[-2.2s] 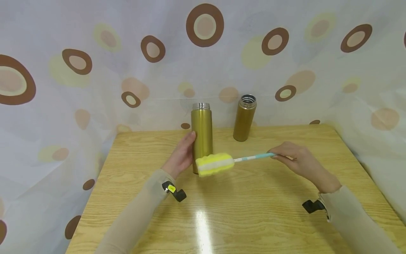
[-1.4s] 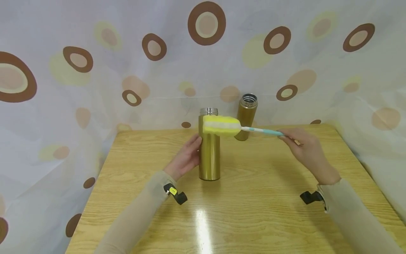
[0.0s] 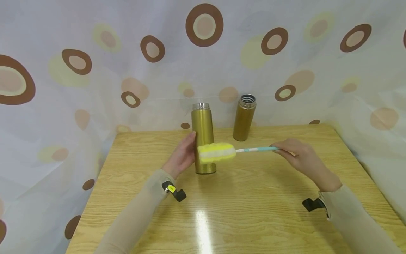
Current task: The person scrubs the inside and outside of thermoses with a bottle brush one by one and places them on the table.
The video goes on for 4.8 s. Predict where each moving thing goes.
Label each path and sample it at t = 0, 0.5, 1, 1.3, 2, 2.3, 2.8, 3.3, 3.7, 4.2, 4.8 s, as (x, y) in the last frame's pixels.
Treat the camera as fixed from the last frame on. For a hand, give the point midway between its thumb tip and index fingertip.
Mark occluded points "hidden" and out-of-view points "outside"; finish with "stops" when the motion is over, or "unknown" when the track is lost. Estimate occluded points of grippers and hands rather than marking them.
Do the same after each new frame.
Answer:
gold thermos: (204, 138) (211, 145) (210, 144) (206, 140) (202, 137) (204, 137) (209, 145) (206, 138) (200, 133) (204, 138) (209, 145)
yellow sponge bottle brush with teal handle: (243, 150) (248, 130) (248, 128) (243, 140) (243, 154) (243, 147) (247, 131) (243, 142) (241, 155) (242, 148) (248, 129)
left hand: (204, 132) (210, 138) (209, 136) (204, 133) (203, 131) (204, 132) (210, 135) (203, 130) (199, 128) (205, 134) (210, 137)
right hand: (275, 150) (280, 138) (278, 137) (275, 145) (275, 152) (275, 148) (280, 139) (275, 146) (273, 153) (274, 148) (279, 138)

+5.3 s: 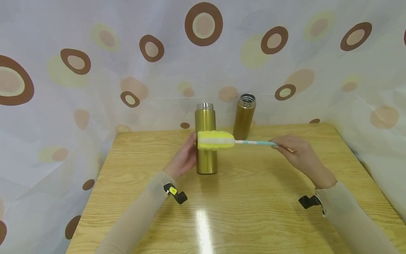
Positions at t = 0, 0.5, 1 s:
yellow sponge bottle brush with teal handle: (242, 142) (241, 157) (242, 146)

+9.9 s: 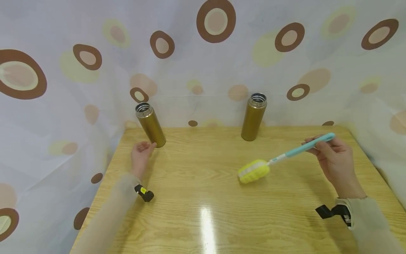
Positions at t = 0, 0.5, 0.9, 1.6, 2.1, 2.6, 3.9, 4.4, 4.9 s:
gold thermos: (254, 117) (254, 117) (254, 117) (254, 117) (254, 117) (254, 117) (253, 118) (247, 123) (240, 134)
yellow sponge bottle brush with teal handle: (281, 157) (282, 154) (287, 155) (299, 153) (301, 153) (303, 154) (306, 159) (304, 157) (301, 158)
left hand: (158, 141) (177, 144) (190, 145) (215, 139) (228, 131) (242, 122) (257, 115) (250, 120) (244, 132)
right hand: (315, 139) (316, 136) (322, 136) (334, 133) (335, 132) (337, 133) (341, 138) (338, 137) (334, 138)

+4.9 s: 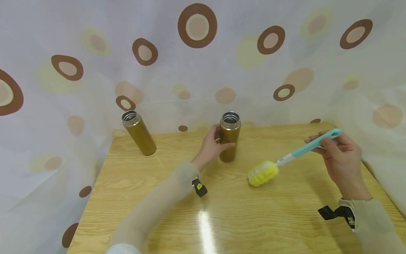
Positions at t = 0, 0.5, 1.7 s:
gold thermos: (229, 137) (227, 149) hidden
left hand: (233, 134) (231, 145) unknown

